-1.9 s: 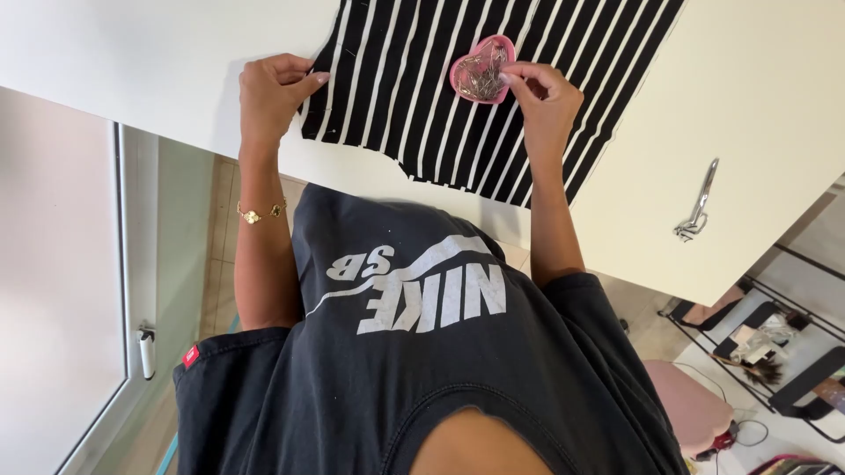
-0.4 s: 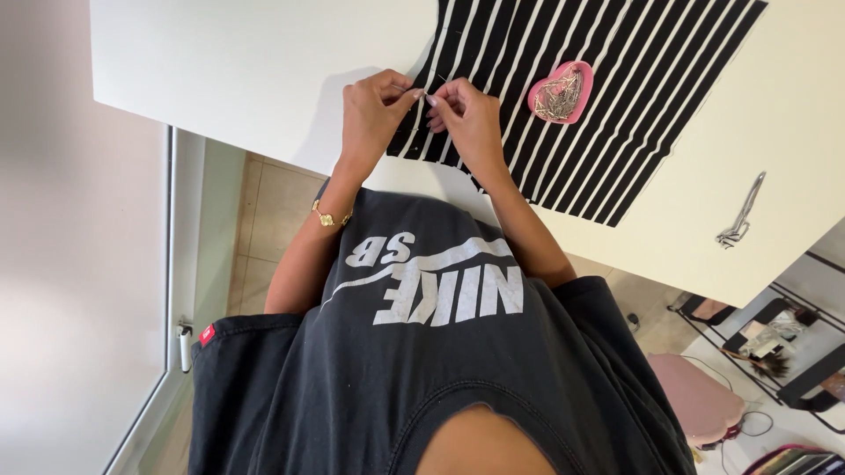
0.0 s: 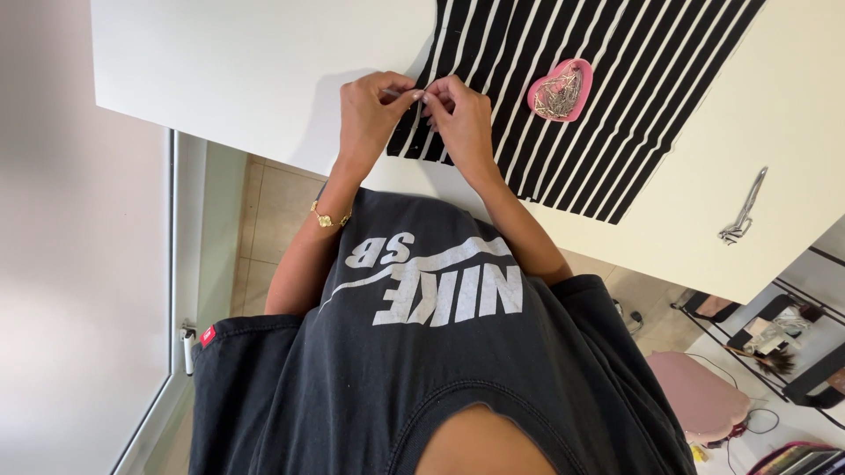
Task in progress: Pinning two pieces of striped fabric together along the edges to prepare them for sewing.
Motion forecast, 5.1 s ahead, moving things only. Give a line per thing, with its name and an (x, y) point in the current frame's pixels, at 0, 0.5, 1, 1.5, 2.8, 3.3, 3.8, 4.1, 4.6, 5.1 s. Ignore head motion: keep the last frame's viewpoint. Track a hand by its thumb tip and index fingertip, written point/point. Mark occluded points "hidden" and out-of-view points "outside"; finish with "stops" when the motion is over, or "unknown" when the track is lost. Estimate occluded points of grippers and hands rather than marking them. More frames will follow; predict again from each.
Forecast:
left hand: (418, 91)/(417, 93) (415, 87)/(411, 79) (412, 89)/(409, 78) (407, 115)/(400, 106) (414, 105)/(399, 107) (411, 106)/(397, 110) (410, 116)/(393, 104) (410, 115)/(395, 105) (409, 116)/(394, 103) (415, 111)/(399, 100)
right hand: (424, 93)/(426, 100) (428, 97)/(429, 104) (434, 109)/(442, 106) (546, 88)/(550, 80) (543, 86)/(549, 88) (561, 101)/(567, 98) (561, 102)/(564, 99) (569, 97)/(572, 96) (576, 93)/(585, 73) (575, 102)/(566, 90)

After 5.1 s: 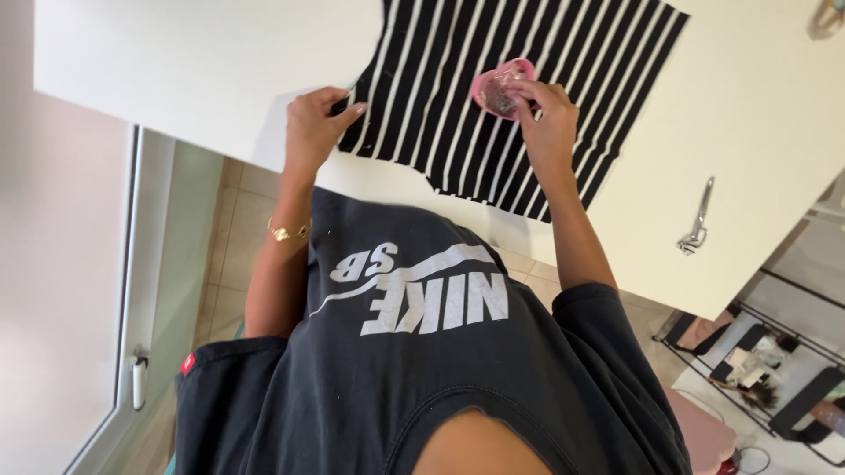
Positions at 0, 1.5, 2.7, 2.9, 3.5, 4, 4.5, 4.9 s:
left hand: (365, 106)/(351, 97) (361, 106)/(350, 102) (360, 99)/(356, 107) (359, 98)/(358, 110) (350, 97)/(349, 110) (356, 97)/(347, 104) (352, 99)/(337, 88) (341, 95)/(338, 90)
right hand: (518, 98)/(508, 84) (512, 97)/(513, 92) (425, 253)/(425, 251) (410, 163)/(410, 166) (371, 110)/(375, 117) (367, 108)/(367, 109) (374, 111)/(375, 108) (393, 103)/(393, 100)

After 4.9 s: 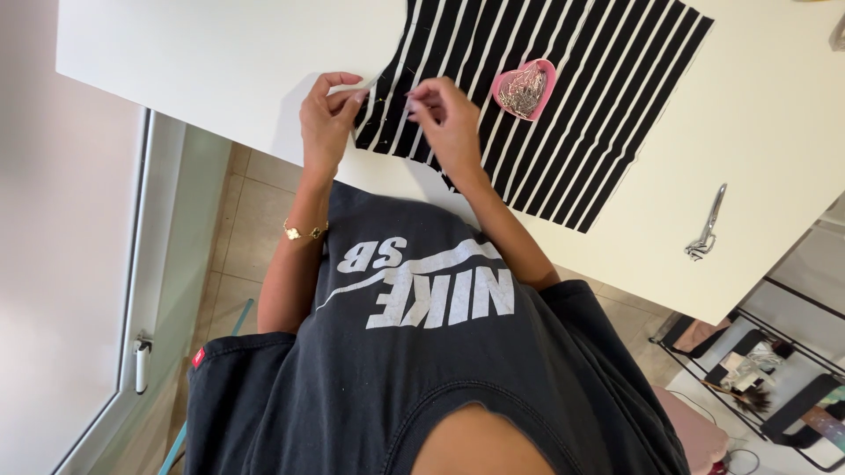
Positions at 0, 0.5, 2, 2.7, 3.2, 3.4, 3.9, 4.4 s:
black and white striped fabric: (520, 95) (521, 98) (524, 96) (522, 96) (524, 58) (525, 50) (528, 38) (535, 40)
sewing pin: (380, 100) (370, 108) (370, 118) (371, 127) hidden hidden hidden hidden
left hand: (361, 92)/(358, 87) (366, 106)/(353, 97) (360, 107)/(338, 95) (363, 111)/(344, 94) outside outside outside outside
right hand: (413, 102)/(413, 99) (370, 108)/(375, 102) (371, 116)/(375, 117) (371, 124)/(384, 122) outside outside outside outside

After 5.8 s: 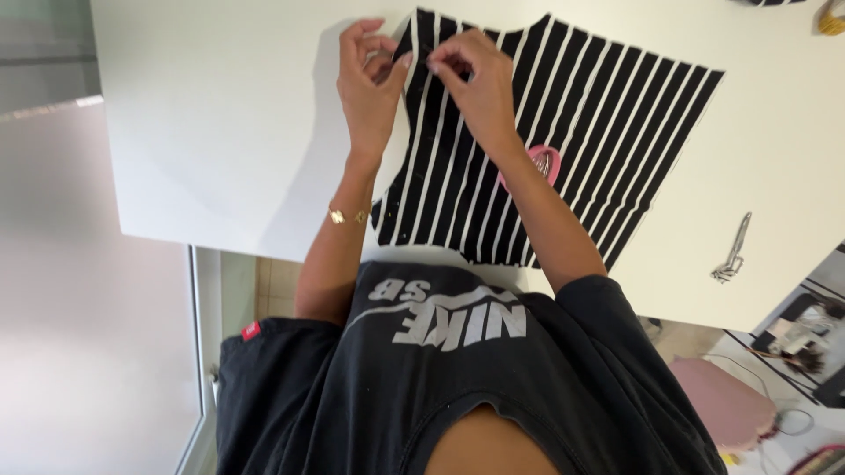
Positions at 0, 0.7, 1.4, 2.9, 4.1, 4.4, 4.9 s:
black and white striped fabric: (536, 145) (529, 148) (527, 166) (525, 171) (524, 169) (522, 175) (518, 178)
left hand: (409, 55)/(381, 25) (389, 56)/(376, 38) unknown
right hand: (429, 60)/(432, 60) (452, 63)/(453, 53) (521, 188)/(538, 175) (430, 125)/(434, 129) (436, 122)/(435, 125) (440, 123)/(434, 118) (431, 136)/(436, 107)

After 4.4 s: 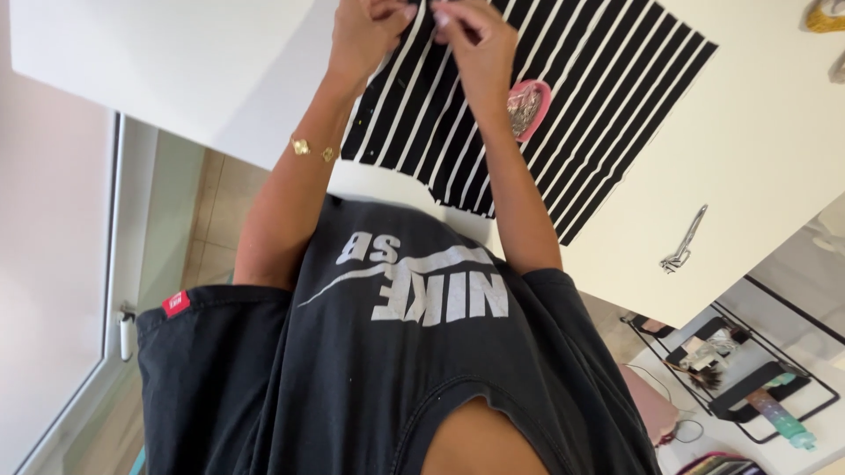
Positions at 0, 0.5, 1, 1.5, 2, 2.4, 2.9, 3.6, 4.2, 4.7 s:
black and white striped fabric: (518, 103) (512, 107) (508, 115) (497, 126) (502, 125) (502, 98) (484, 40) (431, 19) (435, 29) (435, 29)
pink heart-shaped pin container: (526, 110) (526, 110) (513, 108) (649, 135) (695, 169) stops
left hand: (409, 8)/(400, 16) (377, 98)/(349, 108) (354, 123)/(354, 126) (334, 104)/(330, 119) (355, 106)/(333, 127) (341, 22)/(333, 27) outside (323, 75)/(346, 46) outside outside
right hand: (443, 11)/(437, 3) (427, 37)/(439, 3) (479, 127)/(538, 71) (625, 139)/(666, 124) (632, 116)/(685, 91) (592, 93)/(629, 64) (475, 164)/(527, 154) (468, 182)/(496, 174) (592, 167)/(627, 162) (632, 188)/(660, 192)

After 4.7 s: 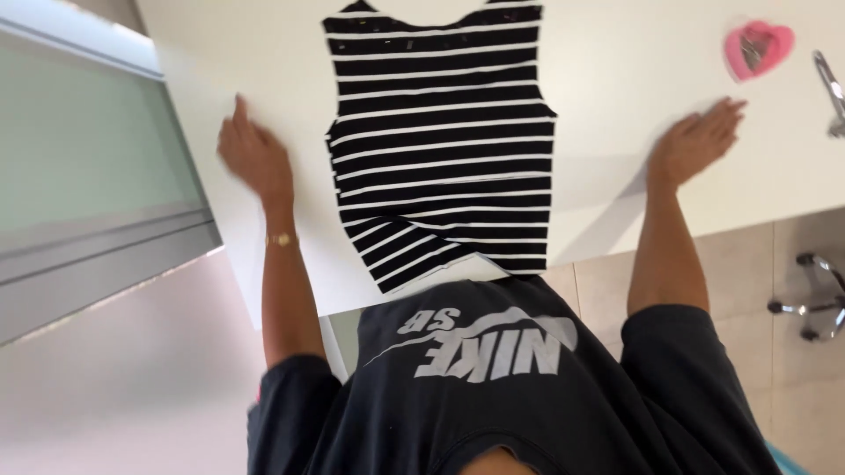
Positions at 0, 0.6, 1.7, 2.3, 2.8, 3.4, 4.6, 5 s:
black and white striped fabric: (442, 145) (442, 145) (442, 145) (442, 145) (436, 139) (469, 146) (459, 129) (462, 129)
sewing pin: hidden hidden hidden hidden hidden hidden (342, 76) (359, 78)
left hand: (249, 128)/(238, 98) (227, 77)/(211, 52) (227, 75)/(198, 43) (236, 82)/(215, 51) (413, 176)/(389, 147) (357, 120)/(337, 106) (337, 68)/(320, 70) (334, 66)/(319, 70)
right hand: (705, 115)/(736, 96) (712, 113)/(742, 95) (719, 111)/(757, 97) (706, 125)/(743, 106) (472, 179)/(467, 140) (479, 142)/(473, 109) (351, 81)/(351, 82) (363, 85)/(354, 70)

